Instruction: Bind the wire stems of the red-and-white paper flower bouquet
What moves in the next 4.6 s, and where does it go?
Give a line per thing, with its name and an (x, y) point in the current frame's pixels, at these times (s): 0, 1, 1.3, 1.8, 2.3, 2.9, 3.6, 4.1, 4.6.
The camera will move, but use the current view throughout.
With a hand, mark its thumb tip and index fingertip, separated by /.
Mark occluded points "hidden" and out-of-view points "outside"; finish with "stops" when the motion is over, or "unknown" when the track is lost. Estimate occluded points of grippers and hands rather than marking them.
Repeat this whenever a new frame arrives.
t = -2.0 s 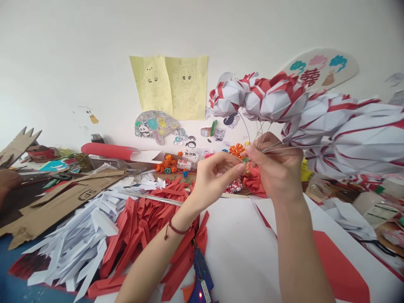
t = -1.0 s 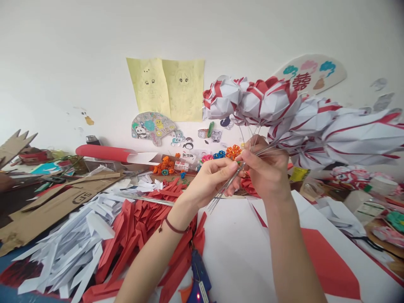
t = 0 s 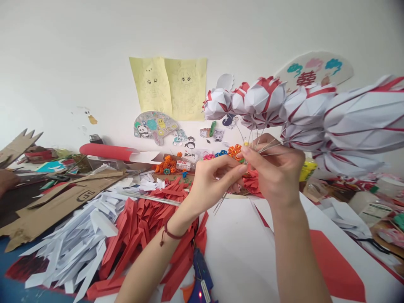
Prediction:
red-and-white paper flower bouquet: (294, 122) (292, 123) (293, 118) (297, 125) (296, 125) (225, 146) (204, 140) (201, 148) (191, 146)
left hand: (247, 169)/(243, 177) (246, 173)/(244, 180) (247, 171)/(245, 179) (243, 167)/(249, 182) (242, 166)/(245, 179) (232, 175)/(244, 169) (224, 151)/(230, 163) unknown
right hand: (244, 151)/(247, 161) (240, 152)/(246, 165) (244, 151)/(249, 163) (242, 155)/(244, 157) (242, 153)/(242, 156) (231, 167)/(233, 179) (218, 171)/(221, 176) (221, 170)/(223, 177) (218, 173)/(226, 187)

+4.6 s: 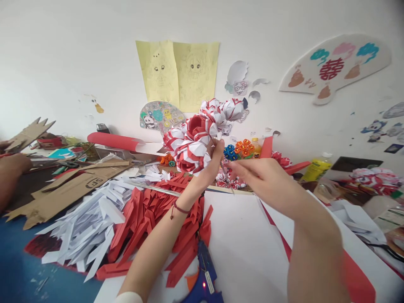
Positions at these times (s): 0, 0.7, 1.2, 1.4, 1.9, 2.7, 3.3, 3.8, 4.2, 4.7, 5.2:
red-and-white paper flower bouquet: (202, 137) (192, 126) (215, 91) (216, 89) (206, 104) (201, 106) (233, 111) (259, 83) (237, 96) (255, 115) (290, 112)
left hand: (225, 140)/(221, 153) (211, 132)/(225, 145) (238, 148)/(246, 140) (239, 147)/(247, 138) (237, 146)/(237, 155) (229, 144)/(233, 146) (236, 148)/(240, 148) (233, 147)/(241, 151) (227, 143)/(232, 148) (241, 153)/(242, 164) (252, 160)/(243, 175)
right hand: (231, 167)/(238, 182) (223, 160)/(223, 168) (242, 151)/(237, 147) (243, 149)/(238, 146) (239, 150)/(236, 161) (233, 146)/(227, 162) (233, 150)/(237, 165) (230, 151)/(242, 169) (225, 147)/(231, 137) (238, 141)/(233, 147) (246, 154)/(253, 159)

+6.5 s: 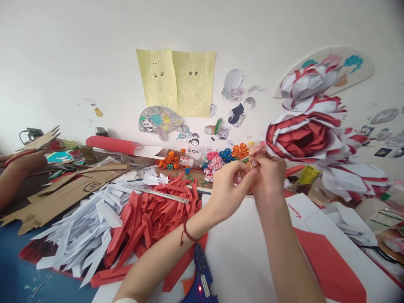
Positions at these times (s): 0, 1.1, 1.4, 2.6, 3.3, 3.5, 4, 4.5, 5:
red-and-white paper flower bouquet: (309, 135) (299, 124) (303, 127) (290, 141) (296, 137) (298, 137) (291, 130) (299, 132) (293, 130)
left hand: (255, 171)/(251, 178) (231, 155)/(228, 160) (229, 154)/(228, 159) (229, 160)/(232, 162) (230, 158)/(230, 163) (234, 159)/(235, 164) (244, 162)/(243, 172) (247, 171)/(244, 166) (243, 160)/(237, 170)
right hand: (253, 154)/(259, 155) (243, 154)/(254, 156) (242, 154)/(250, 155) (241, 146)/(239, 154) (233, 152)/(237, 153) (237, 153)/(241, 152) (240, 155)/(241, 153) (244, 153)/(244, 153) (240, 155)/(240, 156)

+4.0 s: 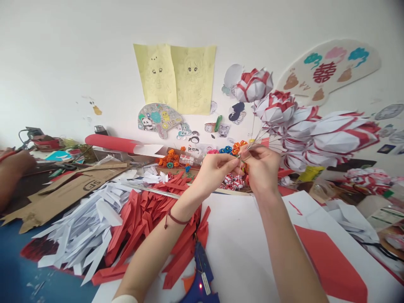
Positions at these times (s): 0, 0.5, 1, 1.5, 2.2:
red-and-white paper flower bouquet: (294, 126) (302, 128) (296, 126) (309, 125) (314, 135)
left hand: (245, 160)/(244, 170) (248, 169)/(245, 163) (244, 158)/(238, 167) (240, 152)/(244, 166) (239, 166)/(246, 155)
right hand: (240, 152)/(242, 151) (245, 150)/(245, 150) (241, 152)/(241, 153) (247, 150)/(249, 151) (249, 149)/(251, 153)

